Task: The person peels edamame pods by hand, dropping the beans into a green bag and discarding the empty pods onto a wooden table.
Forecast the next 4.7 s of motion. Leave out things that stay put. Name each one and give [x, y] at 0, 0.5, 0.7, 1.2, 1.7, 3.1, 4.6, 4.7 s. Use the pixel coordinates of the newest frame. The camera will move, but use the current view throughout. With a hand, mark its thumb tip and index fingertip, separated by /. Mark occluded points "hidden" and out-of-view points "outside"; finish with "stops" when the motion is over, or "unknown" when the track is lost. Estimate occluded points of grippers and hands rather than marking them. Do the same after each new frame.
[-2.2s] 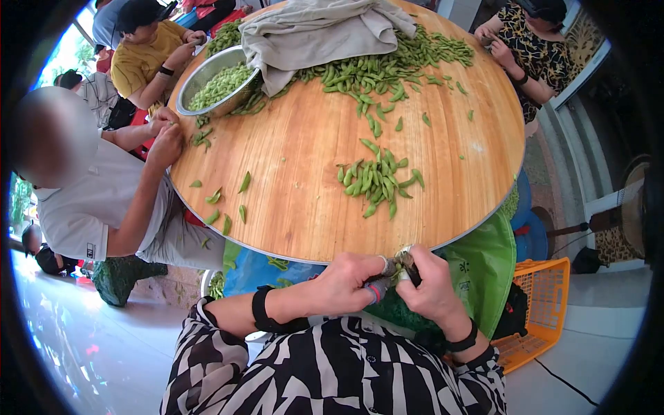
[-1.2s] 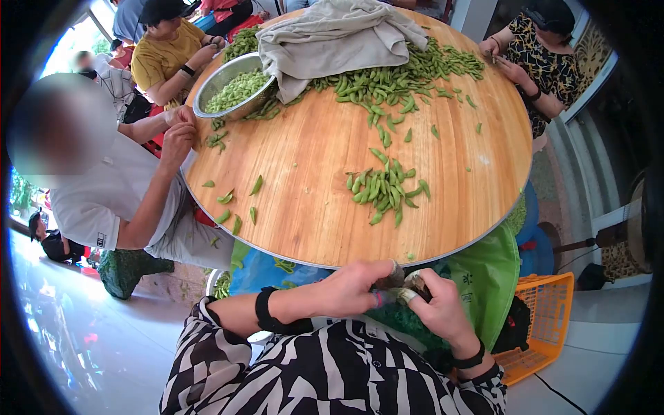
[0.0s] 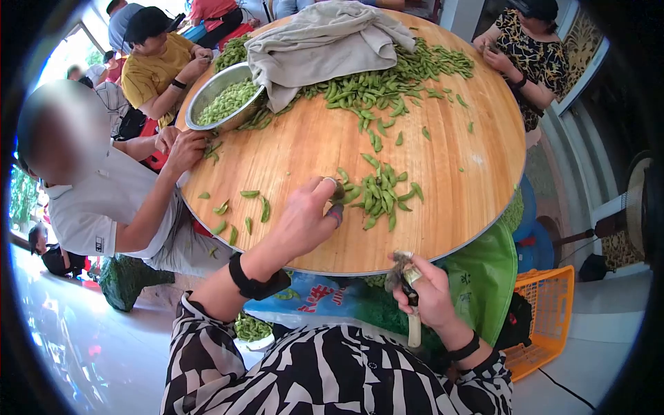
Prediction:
small knife with cream handle: [413, 309] [404, 293] [402, 296] [406, 298] [410, 308] [421, 275] [414, 312] [412, 312]
green edamame pod: [338, 195] [384, 223] [386, 231] [394, 236] [392, 243] [400, 274] [254, 207] [254, 207]
green edamame pod: hidden hidden hidden hidden hidden [364, 235] hidden [350, 240]
left hand: [337, 207]/[337, 194] [365, 233]/[363, 217] [375, 239]/[378, 223] [378, 246]/[381, 228] [376, 248]/[386, 234] [394, 281]/[390, 284] [357, 247]/[357, 236] [353, 242]/[351, 232]
right hand: [410, 270]/[391, 256] [405, 246]/[391, 221] [403, 251]/[387, 225] [405, 255]/[390, 231] [410, 255]/[392, 237] [411, 280]/[411, 268] [412, 274]/[401, 270] [416, 273]/[401, 270]

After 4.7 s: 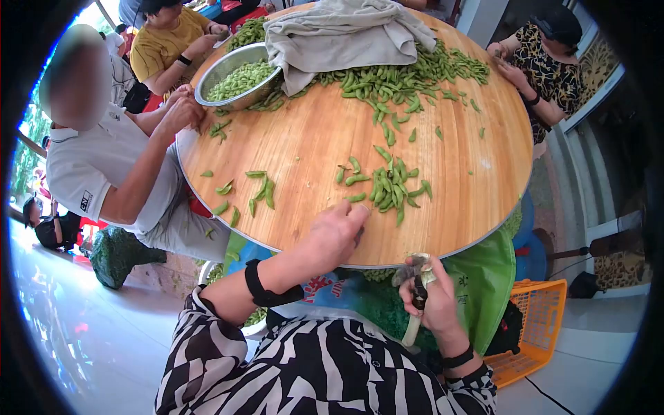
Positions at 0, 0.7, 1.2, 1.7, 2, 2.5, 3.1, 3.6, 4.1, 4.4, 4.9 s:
small knife with cream handle: [416, 309] [408, 297] [411, 291] [416, 251] [416, 250] [422, 265] [420, 289] [412, 295] [408, 302] [408, 300] [411, 297]
green edamame pod: [359, 230] [388, 233] [392, 229] [395, 227] [399, 224] [395, 246] [406, 244] [401, 247] stops
left hand: [361, 233]/[360, 223] [385, 241]/[384, 220] [386, 233]/[388, 204] [390, 236]/[399, 215] [387, 226]/[396, 214] [386, 249]/[392, 240] [398, 251]/[406, 241] [396, 249]/[404, 238] [389, 246]/[397, 228] [391, 245]/[395, 219] [388, 246]/[394, 221]
right hand: [423, 269]/[407, 265] [410, 250]/[393, 230] [410, 253]/[398, 228] [402, 251]/[403, 232] [406, 251]/[409, 232] [406, 267]/[409, 255] [411, 257]/[408, 254] [412, 254]/[402, 246] [411, 263]/[399, 240] stops

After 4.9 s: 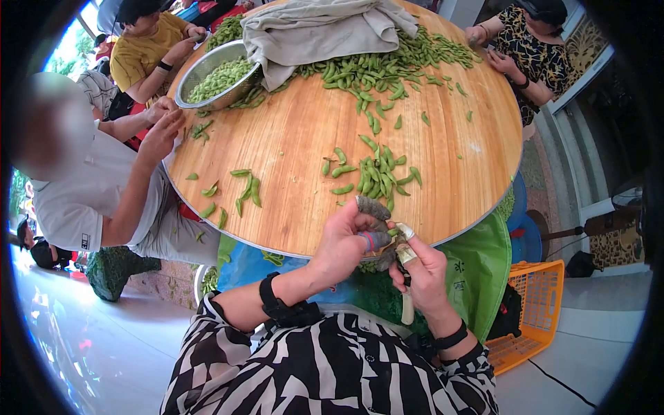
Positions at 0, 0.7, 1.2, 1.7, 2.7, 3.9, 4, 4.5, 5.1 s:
small knife with cream handle: [407, 288] [417, 263] [415, 271] [416, 287] [409, 287] [417, 299] [417, 293] [416, 261] [411, 273]
green edamame pod: [392, 232] [399, 244] hidden hidden hidden hidden hidden hidden hidden
green edamame pod: [348, 205] [348, 205] [341, 210] [266, 192] stops
green edamame pod: [326, 166] [326, 166] [326, 166] [327, 168] [399, 233] [396, 251] [401, 246] [333, 221] [333, 221]
left hand: [379, 237]/[383, 211] [392, 251]/[399, 228] [332, 226]/[340, 218] [319, 197]/[326, 186] [390, 235]/[395, 227] [392, 236]/[397, 237] [392, 241]/[397, 241] [382, 250]/[389, 230] [382, 273]/[388, 259]
right hand: [405, 248]/[392, 226] [402, 263]/[400, 246] [398, 276]/[399, 265] [408, 271]/[397, 258] [412, 250]/[399, 224] [415, 252]/[398, 233] [411, 252]/[400, 234] [400, 260]/[404, 249] [402, 281]/[406, 270]

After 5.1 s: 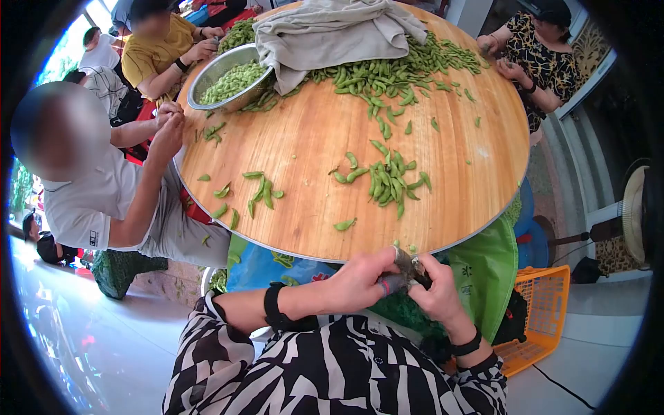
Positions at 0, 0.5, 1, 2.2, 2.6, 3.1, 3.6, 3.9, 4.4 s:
small knife with cream handle: [420, 276] [430, 250] hidden [409, 289] [410, 287] [415, 292] [414, 291] [419, 293] [418, 300]
green edamame pod: hidden hidden [342, 162] [401, 222] [402, 223] [403, 230] [404, 229] [404, 241] hidden
left hand: [391, 275]/[398, 262] [265, 203]/[269, 192] [336, 160]/[340, 153] [393, 219]/[396, 205] [396, 230]/[397, 212] [391, 236]/[391, 215] [391, 234]/[389, 211] [390, 237]/[393, 212] [383, 255]/[389, 237]
right hand: [411, 284]/[415, 273] [428, 256]/[434, 247] [403, 266]/[406, 254] [410, 250]/[400, 224] [410, 246]/[404, 218] [415, 246]/[400, 224] [413, 248]/[398, 227] [415, 250]/[399, 229] [417, 249]/[402, 234]

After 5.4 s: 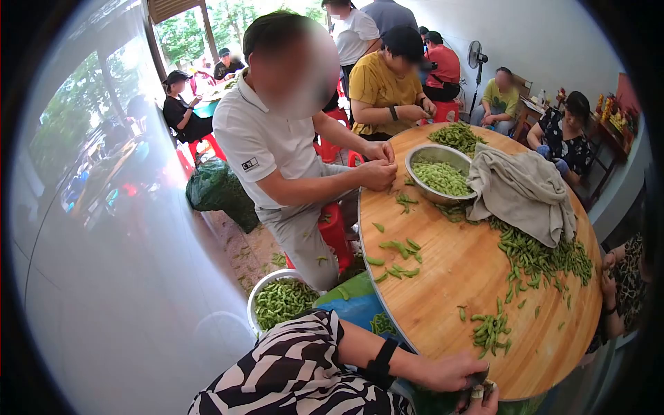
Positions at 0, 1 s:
small knife with cream handle: [472, 399] outside
left hand: [473, 381]/[477, 377] [475, 316]/[479, 308]
right hand: [480, 386]/[480, 383] [474, 394]/[466, 385]

